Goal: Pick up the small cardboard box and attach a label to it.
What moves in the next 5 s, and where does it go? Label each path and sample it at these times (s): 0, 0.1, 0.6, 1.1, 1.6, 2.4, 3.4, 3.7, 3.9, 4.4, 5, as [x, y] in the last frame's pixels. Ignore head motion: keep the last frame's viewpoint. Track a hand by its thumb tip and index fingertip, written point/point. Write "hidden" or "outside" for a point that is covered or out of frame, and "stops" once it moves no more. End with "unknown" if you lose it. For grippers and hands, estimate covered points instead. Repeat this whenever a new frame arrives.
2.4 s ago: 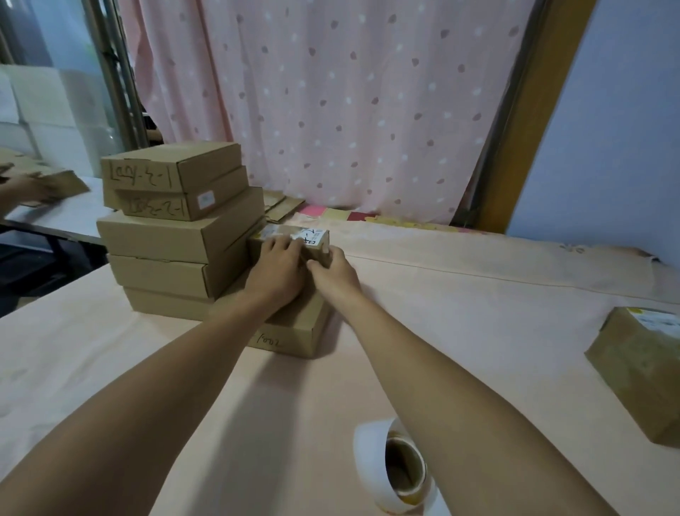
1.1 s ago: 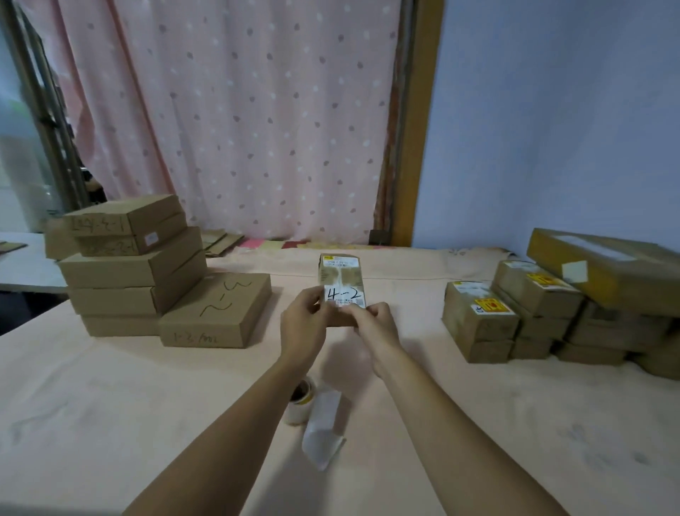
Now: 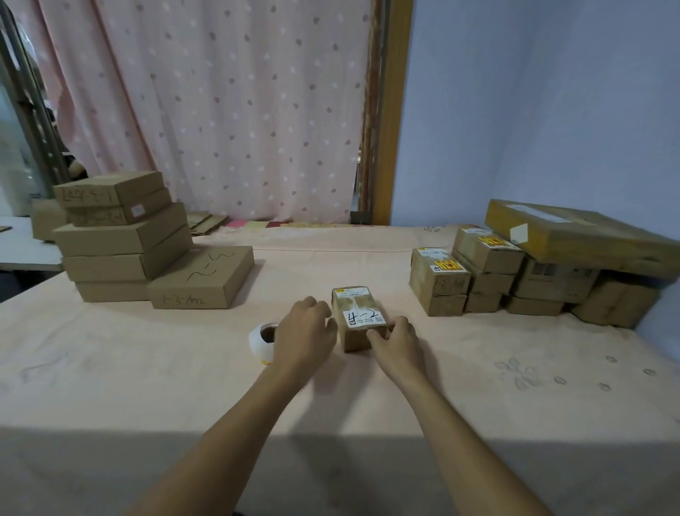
roll of yellow labels with white backing strip: [266, 342] [268, 341] [279, 339] [284, 307] [294, 278] [283, 282] [269, 298] [269, 300] [268, 299] [265, 300] [250, 312]
yellow and red fragile label: hidden hidden hidden hidden hidden [292, 279] [284, 297] [286, 297] [284, 295] [283, 297] [296, 293]
left hand: [326, 315]/[325, 315] [299, 317]/[303, 320] [271, 337]/[257, 349] [278, 312]/[279, 311] [287, 308]/[291, 286] [284, 293]/[276, 296] [273, 303]/[267, 304] [274, 305]/[265, 307] [275, 303]/[267, 306] [273, 305]/[265, 309] [250, 322]/[246, 319]
right hand: [373, 330]/[386, 326] [375, 327]/[387, 320] [319, 316]/[319, 317] [315, 308]/[313, 308] [301, 272]/[298, 267] [287, 294]/[292, 279] [278, 306]/[287, 293] [281, 302]/[288, 294] [287, 297]/[290, 297] [288, 298]/[289, 298] [317, 286]/[313, 290]

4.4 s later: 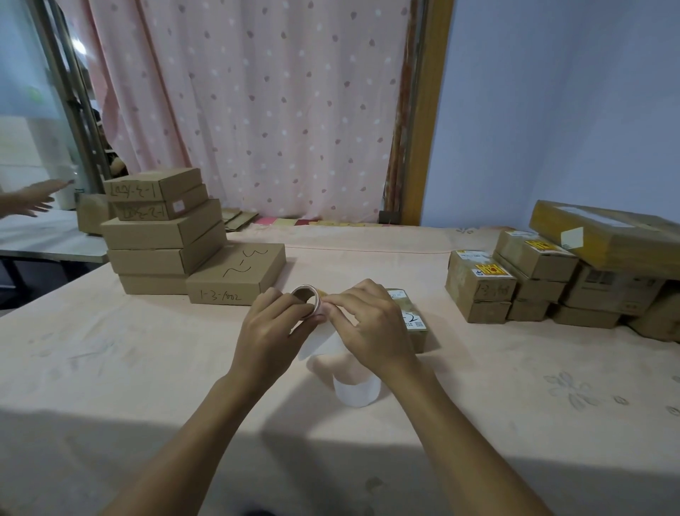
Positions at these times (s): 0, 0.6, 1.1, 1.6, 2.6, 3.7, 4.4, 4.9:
small taped cardboard box marked 4-2: [409, 319] [409, 319] [409, 319] [409, 319] [409, 319] [415, 309] [500, 243] [496, 251]
roll of yellow labels with white backing strip: [309, 301] [293, 312] [305, 366] stops
yellow and red fragile label: [326, 298] [338, 294] [366, 296] [372, 304] [402, 311] [400, 314] [490, 245] [494, 248]
left hand: [316, 306]/[307, 309] [292, 322]/[287, 319] [310, 374]/[293, 373] [360, 291]/[367, 308] [393, 311]/[394, 311] [382, 310]/[380, 309] [481, 278]/[489, 251] [500, 281]/[501, 252]
right hand: [332, 300]/[332, 300] [360, 288]/[355, 292] [388, 292]/[384, 301] [391, 305]/[390, 312] [417, 306]/[414, 309] [420, 321]/[422, 319] [508, 268]/[519, 254] [505, 274]/[525, 260]

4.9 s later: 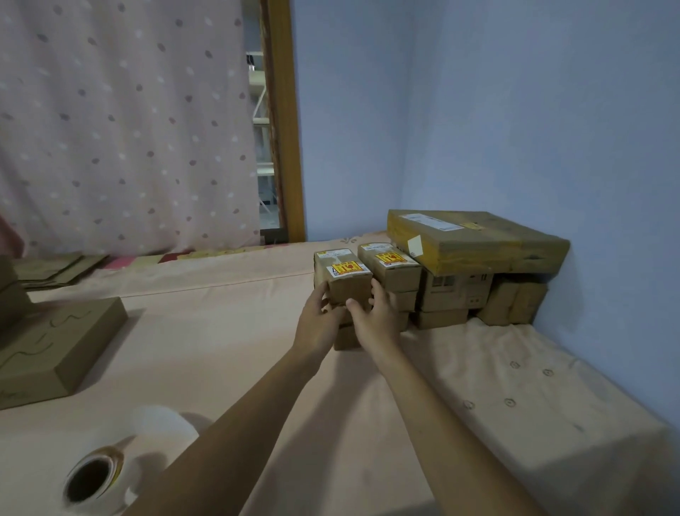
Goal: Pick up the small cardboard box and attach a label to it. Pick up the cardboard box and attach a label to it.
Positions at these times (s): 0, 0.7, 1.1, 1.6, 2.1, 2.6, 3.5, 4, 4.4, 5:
roll of yellow labels with white backing strip: [98, 482] [98, 482] [98, 482] [98, 482] [98, 482] [98, 482] [98, 482] [97, 491] [107, 478] [84, 370]
flat cardboard box marked 3-2: [51, 349] [51, 349] [51, 349] [51, 349] [24, 355] [51, 341] [206, 322] [230, 354] [223, 380] outside
left hand: [346, 307]/[343, 276] [325, 313]/[322, 286] [192, 316]/[195, 294] outside outside outside [115, 311]/[126, 316] [104, 484]/[99, 482] [64, 495]/[48, 504] [58, 405]/[64, 391]
right hand: [353, 296]/[373, 276] [335, 318]/[340, 304] [250, 316]/[254, 304] [72, 368]/[98, 349] [34, 388]/[66, 369] [81, 328]/[102, 334] [282, 308]/[278, 310] [291, 334]/[292, 339] [290, 348]/[296, 347] [108, 343]/[116, 374]

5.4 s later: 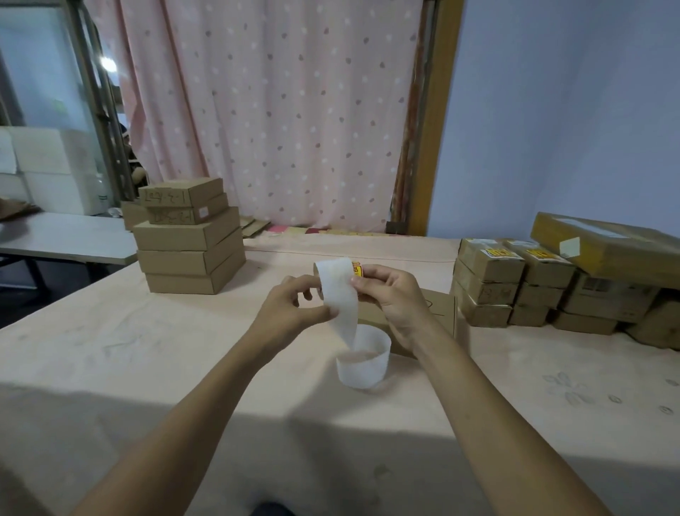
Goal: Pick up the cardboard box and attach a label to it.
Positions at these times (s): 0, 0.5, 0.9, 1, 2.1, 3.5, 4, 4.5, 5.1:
roll of yellow labels with white backing strip: [338, 277] [337, 291] [334, 284] [333, 281] [303, 289] [285, 330] stops
yellow and red fragile label: hidden hidden [335, 270] [335, 270] [319, 281] [373, 297] [389, 298] [411, 310] [419, 313]
left hand: [337, 309]/[334, 288] [328, 312]/[329, 305] [332, 288]/[335, 284] [332, 289]/[335, 282] [303, 305]/[296, 300] [291, 343]/[280, 334] [371, 296]/[376, 310] [410, 300]/[407, 302] [409, 311]/[406, 304]
right hand: [352, 280]/[348, 275] [354, 286]/[343, 292] [344, 301]/[343, 281] [342, 302]/[343, 278] [332, 282]/[331, 281] [385, 303]/[381, 297] [390, 328]/[388, 301] [449, 321]/[447, 314] [430, 321]/[426, 313]

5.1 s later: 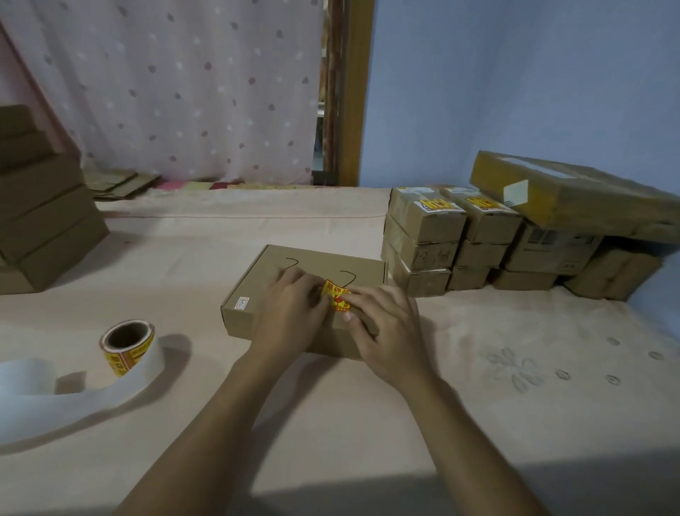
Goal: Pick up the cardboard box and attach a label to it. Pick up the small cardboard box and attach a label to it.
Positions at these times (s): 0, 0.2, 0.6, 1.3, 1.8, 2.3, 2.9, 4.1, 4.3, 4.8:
flat cardboard box marked 3-2: [308, 298] [308, 298] [316, 299] [300, 260] [437, 166] [460, 184] [468, 181] stops
yellow and red fragile label: [337, 296] [335, 298] [337, 298] [325, 273] [438, 159] [455, 174] stops
small flat cardboard box with shipping label and handwriting: [15, 120] [15, 120] [15, 120] [15, 120] [15, 120] [15, 120] [15, 120] [15, 120] [15, 120] outside
left hand: [324, 292]/[322, 283] [323, 291]/[322, 283] [259, 280]/[241, 275] [188, 255]/[185, 255] [306, 310]/[303, 318] [304, 314]/[300, 324] [301, 317]/[301, 324] outside outside outside
right hand: [351, 307]/[346, 294] [348, 310]/[342, 298] [384, 288]/[387, 292] [377, 290]/[383, 274] [485, 174]/[486, 181] [497, 177]/[501, 208] [465, 180]/[474, 204] outside/[25, 178] outside outside

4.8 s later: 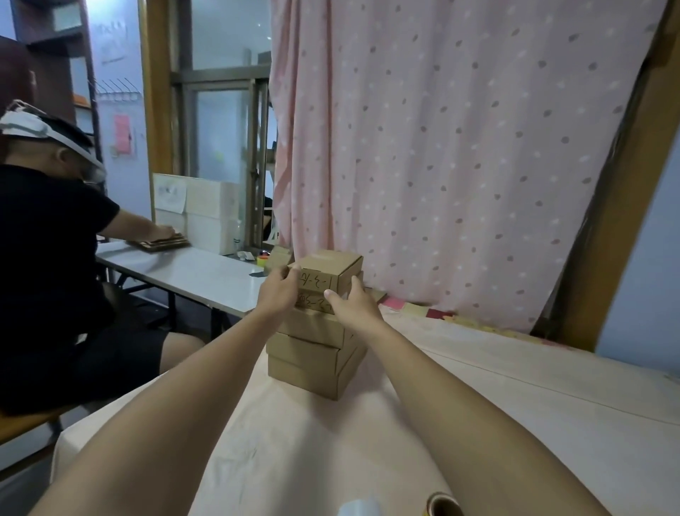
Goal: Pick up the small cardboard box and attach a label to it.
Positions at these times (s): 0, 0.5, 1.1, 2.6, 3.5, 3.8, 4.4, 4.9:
roll of yellow labels with white backing strip: [443, 506] [443, 506] [443, 506] [443, 506] outside outside [506, 511] outside
small flat cardboard box with shipping label and handwriting: [327, 271] [343, 254] [542, 312] outside outside stops
left hand: [296, 263]/[295, 266] [318, 269]/[306, 267] [498, 357]/[483, 348] outside outside outside outside outside
right hand: [324, 287]/[354, 276] [345, 281]/[366, 268] [562, 363]/[584, 355] outside outside outside outside outside

